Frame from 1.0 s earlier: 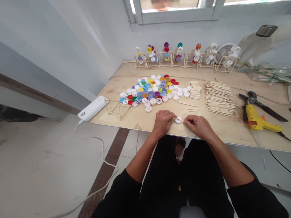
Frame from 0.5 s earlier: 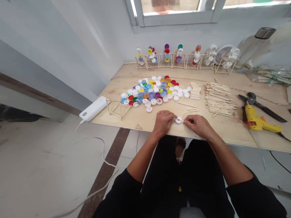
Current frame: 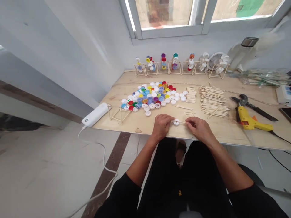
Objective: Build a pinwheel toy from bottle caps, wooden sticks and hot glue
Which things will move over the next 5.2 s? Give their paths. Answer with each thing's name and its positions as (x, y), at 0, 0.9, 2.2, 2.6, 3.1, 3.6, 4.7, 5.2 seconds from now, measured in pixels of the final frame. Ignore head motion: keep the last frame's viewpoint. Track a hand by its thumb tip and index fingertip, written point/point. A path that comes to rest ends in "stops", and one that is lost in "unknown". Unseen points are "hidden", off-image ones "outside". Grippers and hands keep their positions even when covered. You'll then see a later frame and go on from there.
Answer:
short wooden stick: hidden hidden (192, 117) (192, 117) (192, 117) (192, 117) (191, 115) (187, 121)
left hand: (170, 122)/(175, 121) (181, 133)/(183, 123) (181, 132)/(183, 122) (181, 131)/(183, 121) (185, 148)/(189, 140) (156, 133)/(159, 133) (172, 126)/(172, 125) (174, 131)/(173, 133)
right hand: (187, 124)/(185, 124) (193, 128)/(190, 121) unknown

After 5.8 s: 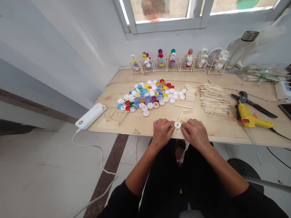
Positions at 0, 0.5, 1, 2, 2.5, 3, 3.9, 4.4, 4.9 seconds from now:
yellow hot glue gun: (248, 118) (248, 118) (248, 118) (247, 118) (247, 117) (236, 121) (190, 131) stops
right hand: (183, 127)/(182, 126) (178, 125)/(177, 125) (178, 125)/(176, 125) (262, 124)/(261, 115) (253, 123)/(250, 114) (224, 127)/(224, 124) (187, 136)/(192, 140) stops

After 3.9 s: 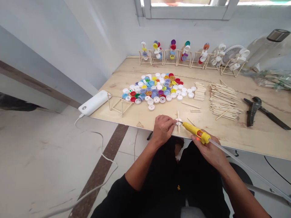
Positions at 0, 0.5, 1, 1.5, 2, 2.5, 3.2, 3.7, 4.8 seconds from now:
yellow hot glue gun: (196, 132) (196, 132) (196, 132) (216, 130) (227, 131) (230, 133) (223, 134) (202, 145) (196, 145)
short wooden stick: (191, 122) (191, 122) (191, 122) (191, 122) (193, 125) (196, 123) (181, 119) (176, 124) (175, 127)
left hand: (174, 124)/(177, 123) (174, 124)/(177, 123) (174, 124)/(177, 124) (174, 124)/(177, 123) (191, 121)/(190, 123) (194, 121)/(191, 123) (184, 126)/(183, 121) (178, 128)/(177, 125) (176, 132)/(175, 129)
right hand: (193, 137)/(197, 141) (192, 136)/(196, 141) (192, 136)/(196, 140) (208, 132)/(206, 136) (218, 132)/(214, 134) (219, 132)/(215, 135) (212, 135)/(208, 136) (194, 149)/(193, 145) (192, 148)/(193, 149)

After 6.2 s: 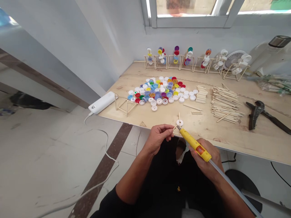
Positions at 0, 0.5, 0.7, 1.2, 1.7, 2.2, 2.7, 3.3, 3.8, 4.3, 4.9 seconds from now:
yellow hot glue gun: (195, 145) (202, 143) (206, 139) (211, 137) (209, 131) (205, 130) stops
left hand: (175, 130)/(175, 129) (175, 130)/(175, 128) (176, 129)/(175, 128) (176, 129)/(177, 127) (174, 125)/(176, 124) (173, 124)/(176, 124) stops
right hand: (192, 147)/(196, 151) (193, 146)/(196, 148) (196, 142)/(196, 142) (201, 141)/(199, 142) (202, 134)/(198, 135) (198, 134)/(196, 134) stops

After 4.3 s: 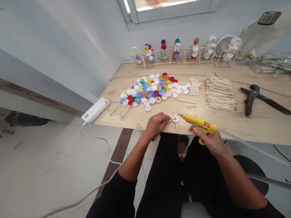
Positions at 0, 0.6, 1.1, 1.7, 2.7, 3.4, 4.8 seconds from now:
yellow hot glue gun: (200, 124) (199, 124) (198, 124) (192, 118) (186, 114) (186, 115) (195, 117)
left hand: (167, 121)/(171, 121) (167, 120)/(171, 121) (167, 122)/(171, 120) (173, 124)/(174, 119) (175, 123)/(175, 118) (174, 123)/(176, 121) (173, 126)/(176, 119)
right hand: (192, 129)/(192, 129) (192, 129)/(192, 129) (191, 129)/(190, 129) (186, 123)/(186, 119) (180, 119)/(180, 113) (180, 119)/(180, 115) (189, 121)/(189, 116)

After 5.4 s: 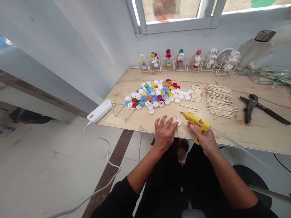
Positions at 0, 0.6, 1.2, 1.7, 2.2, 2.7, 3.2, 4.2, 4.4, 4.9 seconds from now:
yellow hot glue gun: (196, 122) (198, 123) (208, 124) (216, 122) (219, 123) (221, 123) (221, 124) (202, 138) stops
short wooden stick: hidden (171, 124) (172, 119) (177, 120) hidden hidden hidden (175, 119) stops
short wooden stick: (193, 112) (193, 112) (193, 112) (193, 112) (193, 112) (195, 109) (187, 104) (179, 123) stops
left hand: (172, 129)/(178, 124) (177, 133)/(174, 133) (175, 130)/(174, 133) (174, 119)/(175, 122) (190, 112)/(190, 112) (189, 112)/(191, 113) (182, 108)/(183, 109) (180, 126)/(178, 128) stops
right hand: (190, 126)/(189, 122) (191, 125)/(190, 123) (200, 125)/(198, 124) (208, 123)/(206, 123) (211, 125)/(208, 123) (213, 125)/(210, 124) (213, 126)/(210, 124) (195, 141)/(198, 143) (195, 140)/(198, 144) (195, 140)/(201, 145)

